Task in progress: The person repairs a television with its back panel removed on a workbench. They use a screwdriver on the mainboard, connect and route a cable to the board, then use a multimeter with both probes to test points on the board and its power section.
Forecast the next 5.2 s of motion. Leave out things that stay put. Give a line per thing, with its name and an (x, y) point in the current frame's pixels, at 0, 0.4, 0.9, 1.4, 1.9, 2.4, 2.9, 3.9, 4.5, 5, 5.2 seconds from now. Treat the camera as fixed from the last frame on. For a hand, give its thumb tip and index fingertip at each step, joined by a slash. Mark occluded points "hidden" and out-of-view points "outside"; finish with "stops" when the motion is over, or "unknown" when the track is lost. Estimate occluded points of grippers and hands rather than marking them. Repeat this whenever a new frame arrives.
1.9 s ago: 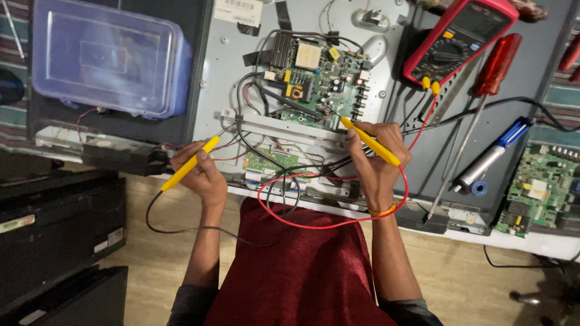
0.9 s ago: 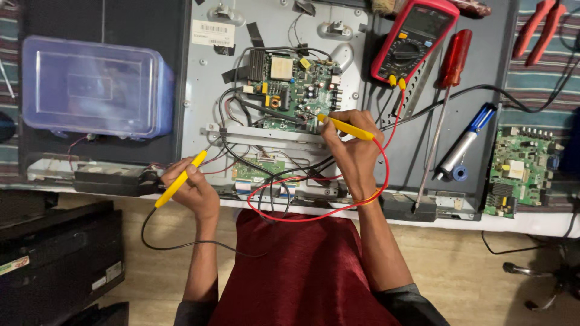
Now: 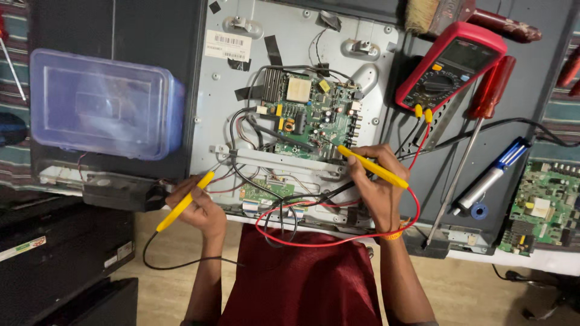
yellow multimeter probe with red lead: (373, 168) (380, 170) (387, 170) (387, 165) (387, 164) (390, 163) (386, 167) (389, 161) stops
left hand: (195, 187)/(192, 186) (192, 192)/(185, 193) stops
right hand: (353, 156)/(357, 152) (359, 159)/(362, 155) (362, 160)/(365, 157) (361, 154)/(364, 153) (360, 152)/(363, 151) (366, 150)/(368, 149) (355, 156)/(362, 150) stops

